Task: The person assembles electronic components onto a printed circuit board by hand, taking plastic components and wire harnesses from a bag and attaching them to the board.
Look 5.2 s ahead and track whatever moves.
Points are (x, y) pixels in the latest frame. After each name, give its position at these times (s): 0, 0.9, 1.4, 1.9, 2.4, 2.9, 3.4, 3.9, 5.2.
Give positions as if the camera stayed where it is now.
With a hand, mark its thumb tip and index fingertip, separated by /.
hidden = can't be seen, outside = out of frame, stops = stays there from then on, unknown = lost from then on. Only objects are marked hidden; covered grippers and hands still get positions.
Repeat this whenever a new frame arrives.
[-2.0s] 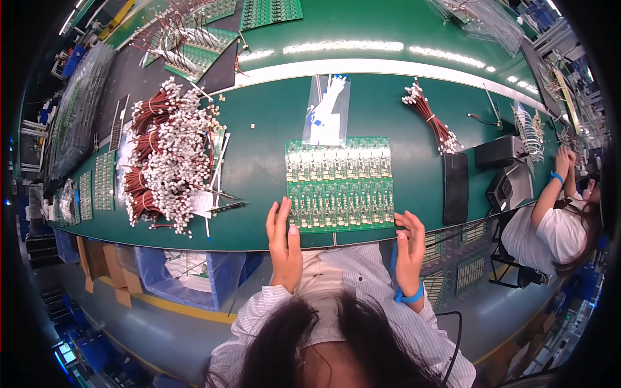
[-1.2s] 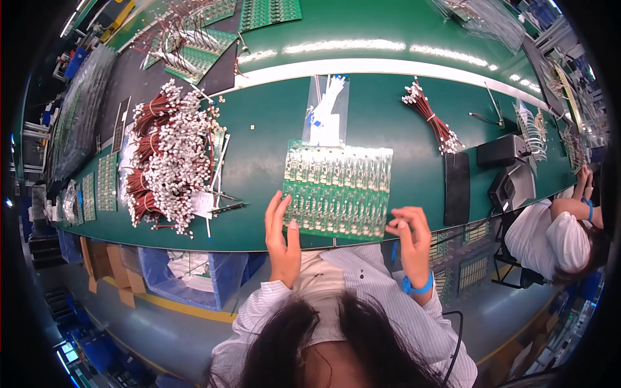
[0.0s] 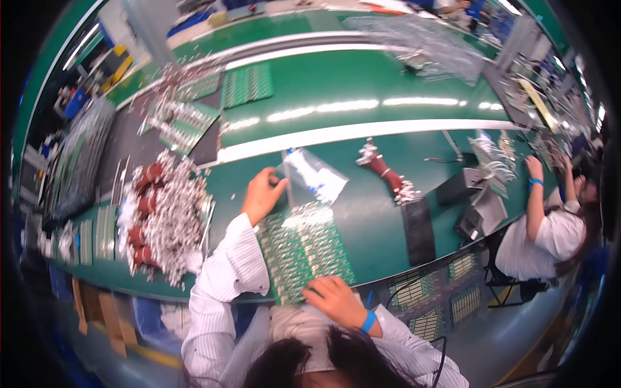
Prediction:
green circuit board panel: (305, 252) (300, 244) (313, 212) stops
clear plastic bag of ribbon cables: (314, 176) (302, 168) (288, 151) (245, 185) (250, 206) (236, 210) (260, 218) (303, 218) (212, 228)
left hand: (285, 183)/(276, 175) (283, 156)/(277, 155) (249, 136)/(248, 136) (238, 197)/(243, 158) (238, 202)/(268, 194) (231, 201)/(254, 199) (253, 210)/(272, 210) (283, 229)/(300, 205) (217, 204)/(215, 200)
right hand: (316, 303)/(307, 291) (298, 296)/(296, 283) (322, 203)/(323, 182) (273, 205)/(272, 193) (276, 219)/(280, 213) (268, 224)/(276, 218) (276, 227)/(275, 216) (283, 249)/(271, 227) (226, 266)/(254, 229)

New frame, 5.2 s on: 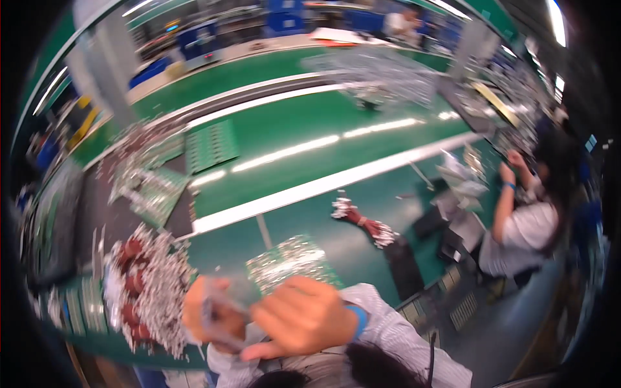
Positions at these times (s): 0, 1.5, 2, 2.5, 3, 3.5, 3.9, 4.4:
clear plastic bag of ribbon cables: (223, 315) (225, 283) (218, 293) (248, 294) (286, 292) (286, 294) (291, 287) (294, 280)
white flat ribbon cable: hidden hidden hidden hidden hidden hidden (305, 265) (321, 274)
left hand: (221, 288)/(218, 283) (239, 291)/(241, 277) (248, 282)/(243, 279) (270, 295)/(263, 281) (292, 280)/(299, 271) (293, 279)/(291, 265) (294, 279)/(294, 264) (290, 273)/(290, 257)
right hand: (246, 349)/(264, 311) (246, 321)/(269, 286) (243, 316)/(280, 291) (263, 316)/(293, 298) (327, 247)/(314, 240) (325, 269)/(312, 260) (321, 267)/(320, 257) (343, 290)/(356, 279)

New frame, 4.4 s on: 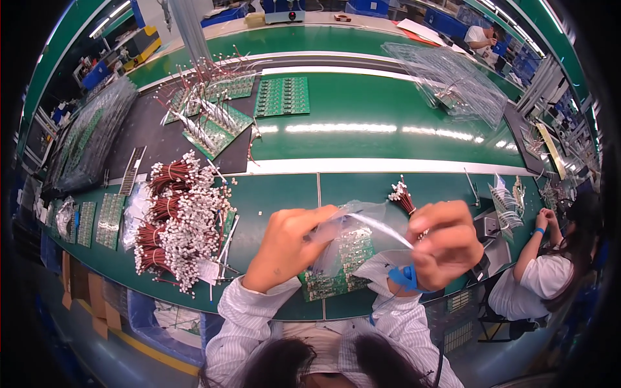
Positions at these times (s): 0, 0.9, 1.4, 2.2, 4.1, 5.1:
green circuit board panel: (342, 253) (336, 242) (332, 228) stops
clear plastic bag of ribbon cables: (340, 238) (227, 202) (201, 197) (219, 193) (232, 190) (237, 189)
white flat ribbon cable: (383, 229) hidden hidden (354, 179) (355, 165) (349, 165)
left hand: (337, 230)/(341, 214) (225, 182)/(237, 174) (189, 176)/(202, 168) (214, 171)/(228, 163) (225, 165)/(241, 166) (232, 168)/(245, 163)
right hand: (398, 250)/(415, 240) (338, 291)/(335, 275) (359, 245)/(355, 233) (350, 184)/(351, 184) (355, 186)/(355, 185) (352, 190)/(353, 189)

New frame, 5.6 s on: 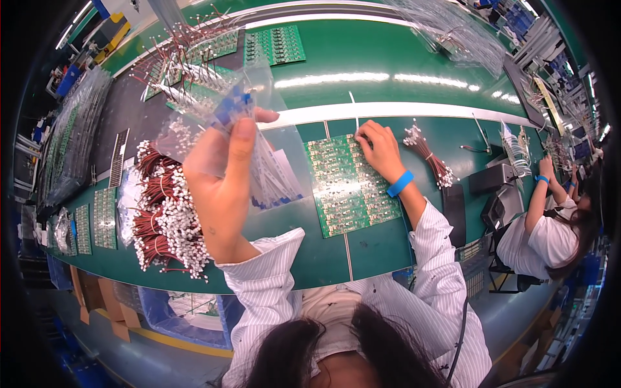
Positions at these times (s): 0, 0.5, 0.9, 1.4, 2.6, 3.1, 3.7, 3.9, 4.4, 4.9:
clear plastic bag of ribbon cables: (254, 147) (295, 152) (309, 163) (318, 194) (308, 191) (300, 180) (301, 181) (302, 181) (306, 182) (307, 184)
white flat ribbon cable: hidden hidden hidden hidden (336, 166) (380, 129) (361, 118) (357, 126) stops
left hand: (243, 116)/(259, 117) (297, 124)/(306, 120) (311, 136)/(317, 138) (327, 179)/(326, 179) (319, 172)/(317, 167) (305, 165)/(303, 162) (304, 165)/(305, 164) (305, 165)/(305, 163) (311, 169)/(310, 167) (313, 171)/(311, 168)
right hand: (361, 138)/(363, 137) (360, 139)/(360, 138) (359, 135)/(358, 135) (359, 157)/(355, 151) (357, 173)/(353, 169) (371, 145)/(370, 143) (363, 148)/(365, 146) stops

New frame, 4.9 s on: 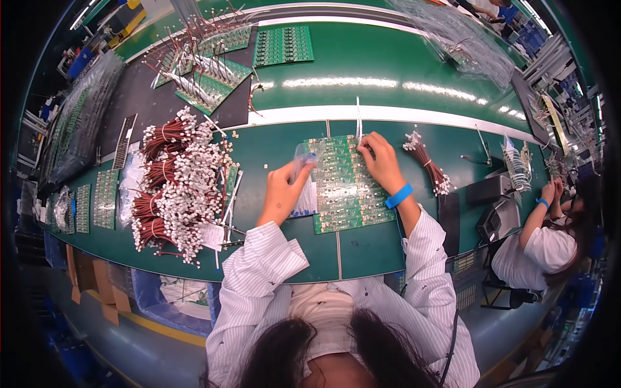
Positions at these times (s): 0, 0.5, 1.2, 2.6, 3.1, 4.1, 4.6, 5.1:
clear plastic bag of ribbon cables: (305, 180) (308, 184) (312, 189) (322, 208) (322, 206) (324, 204) (324, 200) (310, 193)
white flat ribbon cable: hidden hidden hidden hidden hidden hidden (352, 173) (341, 158)
right hand: (362, 147)/(365, 146) (363, 147)/(367, 146) (360, 149)/(362, 147) (346, 190)/(347, 182) (344, 186)/(345, 180) (351, 179)/(351, 176) (366, 161)/(361, 155) (374, 151)/(374, 148)

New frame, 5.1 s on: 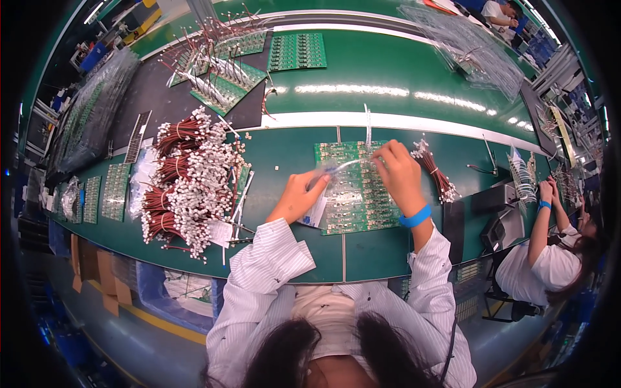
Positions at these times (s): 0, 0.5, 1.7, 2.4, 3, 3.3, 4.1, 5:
clear plastic bag of ribbon cables: (318, 196) (299, 169) (301, 171) (303, 172) (304, 172) (305, 176) (307, 177) hidden
white flat ribbon cable: (349, 163) (352, 122) (391, 138) (386, 138) (380, 137) (370, 143) (372, 143) (361, 141)
left hand: (328, 179)/(329, 176) (297, 150)/(305, 153) (299, 152)/(306, 156) (301, 154)/(307, 157) (302, 155)/(308, 158) (305, 159)/(311, 162) (308, 161)/(313, 165) unknown
right hand: (381, 157)/(381, 154) (347, 146)/(347, 144) (377, 166)/(378, 164) (375, 167)/(377, 166) (373, 166)/(376, 164) stops

